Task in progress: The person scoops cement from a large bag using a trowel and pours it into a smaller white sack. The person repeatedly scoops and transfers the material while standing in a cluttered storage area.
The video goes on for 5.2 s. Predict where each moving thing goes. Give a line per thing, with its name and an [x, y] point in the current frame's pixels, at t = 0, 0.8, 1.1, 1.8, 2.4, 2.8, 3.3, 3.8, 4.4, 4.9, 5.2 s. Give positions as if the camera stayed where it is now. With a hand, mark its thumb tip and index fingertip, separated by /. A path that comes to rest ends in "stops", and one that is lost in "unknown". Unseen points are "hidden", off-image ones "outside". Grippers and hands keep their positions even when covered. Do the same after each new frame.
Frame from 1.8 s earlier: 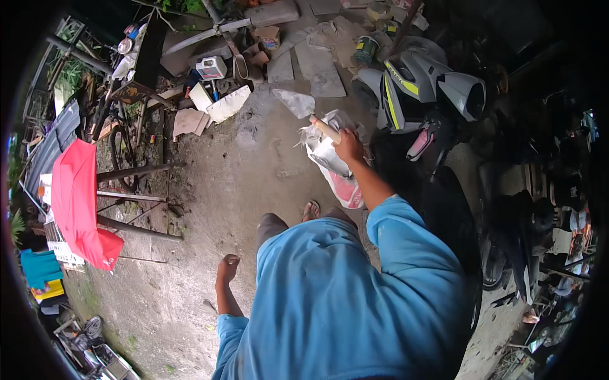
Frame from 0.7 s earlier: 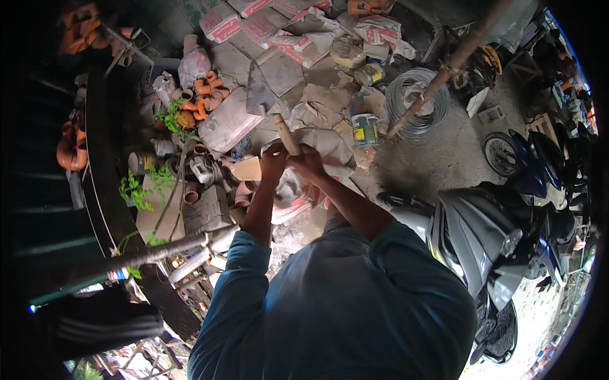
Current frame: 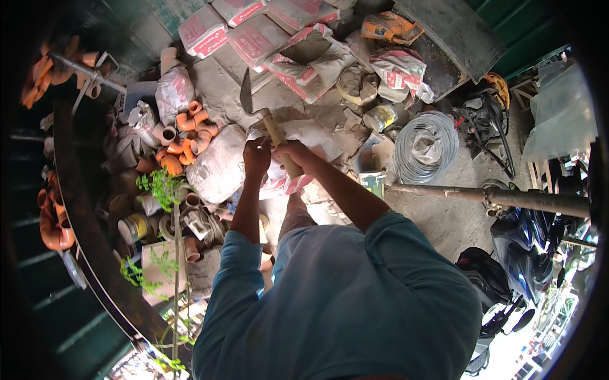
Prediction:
wooden-handled trowel: [265, 115] [361, 74] [329, 55] [322, 108] [286, 110] [286, 101] [241, 88] [284, 85] [282, 94] [191, 94] [230, 77]
small white woven sack with red print: [297, 152] [241, 89] [252, 83] [225, 106] [216, 128] [209, 131] [210, 149] [208, 135] [227, 140] [226, 143] [228, 116]
left hand: [265, 142]/[263, 138] [223, 90]/[226, 92] [232, 86]/[234, 88] [196, 116]/[199, 121] [180, 138]/[182, 141] [171, 143]/[176, 149] [173, 171]/[177, 174] [181, 151]/[182, 160] [189, 163]/[194, 167] [203, 165]/[206, 170] [208, 127]/[209, 130]
right hand: [275, 151]/[272, 151] [361, 89]/[366, 98] [337, 66]/[344, 72] [333, 110]/[340, 109] [298, 116]/[302, 114] [295, 107]/[301, 108] [252, 96]/[256, 96] [295, 92]/[303, 93] [290, 97]/[295, 97] [208, 94]/[211, 96] [247, 82]/[249, 82]

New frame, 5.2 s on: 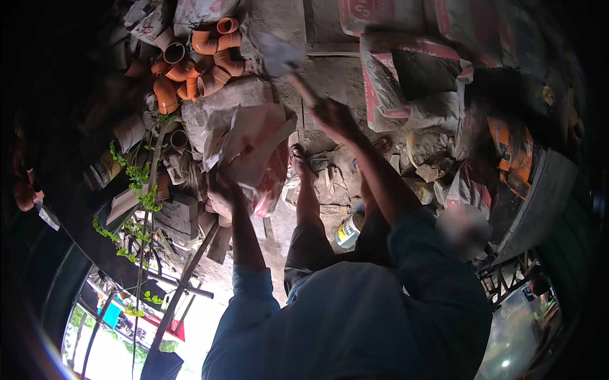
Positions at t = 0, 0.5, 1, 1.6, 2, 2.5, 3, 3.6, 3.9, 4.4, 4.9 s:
wooden-handled trowel: [292, 75] [380, 113] [352, 54] [341, 90] [350, 58] [431, 110] [391, 119] [422, 108] [431, 98] [411, 83] [405, 81]
small white woven sack with red print: [252, 152] [305, 83] [297, 53] [319, 62] [326, 57] [327, 64] [324, 65] [324, 62] [326, 64] [325, 62] [331, 61]
left hand: [217, 169]/[217, 164] [268, 86]/[268, 81] [240, 23]/[240, 18] [295, 62]/[297, 56] [308, 68]/[316, 57] [311, 69]/[314, 57] [307, 68]/[310, 55] [310, 67]/[314, 54] [307, 70]/[312, 56] [300, 71]/[304, 56] [307, 68]/[312, 54]
right hand: [311, 113]/[315, 110] [388, 148]/[396, 141] [378, 84]/[381, 71] [358, 104]/[360, 99] [362, 79]/[365, 75] [428, 128]/[433, 131] [395, 146]/[404, 134] [416, 128]/[426, 123] [435, 115]/[435, 115] [421, 99]/[419, 100] [415, 94]/[410, 96]

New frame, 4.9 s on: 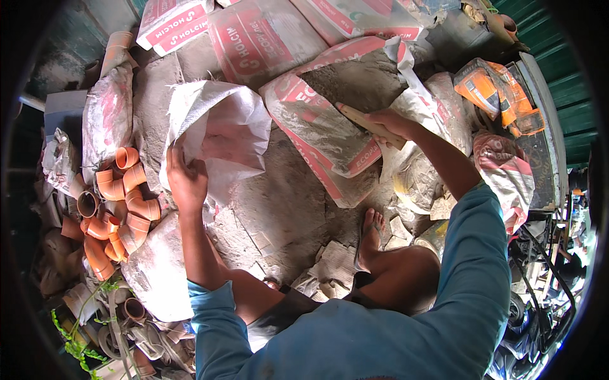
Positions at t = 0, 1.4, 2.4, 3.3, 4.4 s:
wooden-handled trowel: [344, 109] [349, 139] [371, 129] [370, 101] [358, 109]
small white woven sack with red print: [219, 133] [197, 167] [215, 161] [225, 156] [224, 150]
left hand: [191, 163]/[185, 135] [223, 173]/[206, 139] [224, 174]/[203, 140] [213, 187]/[193, 153] [219, 178]/[199, 142]
right hand: [367, 115]/[363, 125] [392, 146]/[393, 159] [405, 155]/[401, 149] [389, 111]/[387, 111] [383, 118]/[381, 127]

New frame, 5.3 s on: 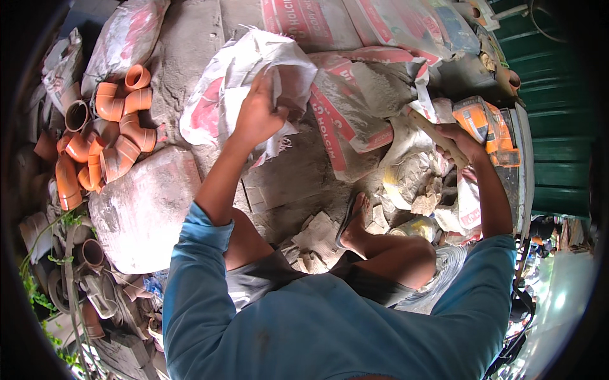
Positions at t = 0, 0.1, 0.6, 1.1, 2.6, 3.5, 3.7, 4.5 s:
wooden-handled trowel: [405, 111] [390, 112] [276, 99] [297, 101] [390, 121] [380, 118] [389, 108] [397, 115]
small white woven sack with red print: [247, 90] [244, 91] [240, 88] [254, 91] [293, 94] [288, 91] [284, 90] [251, 95]
left hand: [280, 108]/[269, 69] [279, 109]/[268, 70] [264, 109]/[255, 70] [265, 97]/[254, 62] [267, 118]/[272, 83] [271, 112]/[266, 80] [271, 112]/[264, 77] [279, 110]/[271, 71]
right hand: [437, 126]/[434, 137] [424, 126]/[420, 135] [282, 114]/[284, 108] [324, 125]/[333, 124] [408, 134]/[410, 144] [399, 132]/[397, 145] [408, 126]/[405, 137] [431, 131]/[428, 150]

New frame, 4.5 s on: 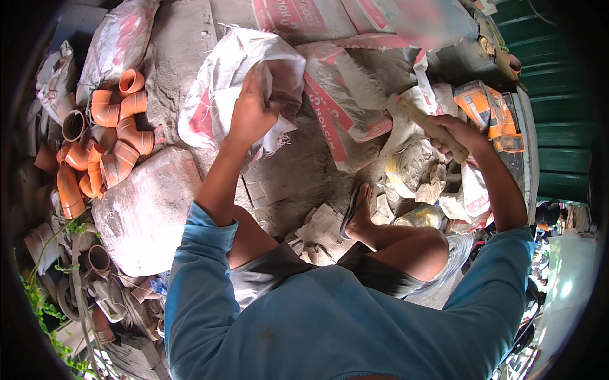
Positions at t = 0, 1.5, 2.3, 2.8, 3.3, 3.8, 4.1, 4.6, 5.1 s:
wooden-handled trowel: [395, 102] [419, 100] [414, 83] [408, 93] [380, 84] [365, 83] [365, 84] [369, 86] [398, 89]
small white woven sack with red print: [243, 90] [243, 99] [256, 95] [251, 95] [253, 93] [257, 92] [257, 90] [257, 87] [252, 91]
left hand: [273, 103]/[261, 64] [211, 112]/[195, 82] [220, 112]/[204, 80] [219, 112]/[202, 83] [222, 114]/[207, 84] [226, 109]/[211, 78] [226, 106]/[214, 73] [231, 102]/[218, 70] [234, 105]/[220, 72]
right hand: [431, 117]/[429, 136] [423, 119]/[423, 122] [419, 100]/[420, 100] [414, 106]/[414, 110] [395, 99]/[392, 103] [383, 97]/[380, 103] [383, 99]/[380, 105] [388, 102]/[383, 109] [418, 109]/[411, 117]

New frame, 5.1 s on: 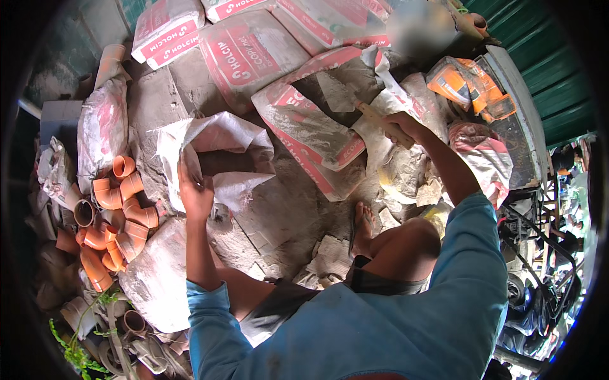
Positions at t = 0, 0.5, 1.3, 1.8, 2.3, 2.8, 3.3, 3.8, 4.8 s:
wooden-handled trowel: [359, 104] [364, 104] [229, 162] [298, 144] [384, 104] [363, 124] [334, 124] [347, 111] [224, 163]
small white woven sack with red print: [217, 160] [206, 167] [193, 178] [211, 170] [215, 173] [215, 169] [214, 162] [214, 162] [192, 172]
left hand: [207, 177]/[184, 152] [215, 178]/[191, 150] [191, 189]/[163, 169] [195, 182]/[171, 162] [190, 201]/[169, 177] [195, 192]/[172, 167] [210, 182]/[185, 156] [217, 176]/[191, 149] [206, 180]/[178, 157]
right hand: [385, 117]/[382, 127] [402, 115]/[402, 130] [268, 171]/[271, 157] [336, 174]/[343, 159] [398, 128]/[404, 123] [390, 145]/[387, 141] [365, 148]/[363, 143] [376, 141]/[377, 136] [271, 159]/[260, 145]

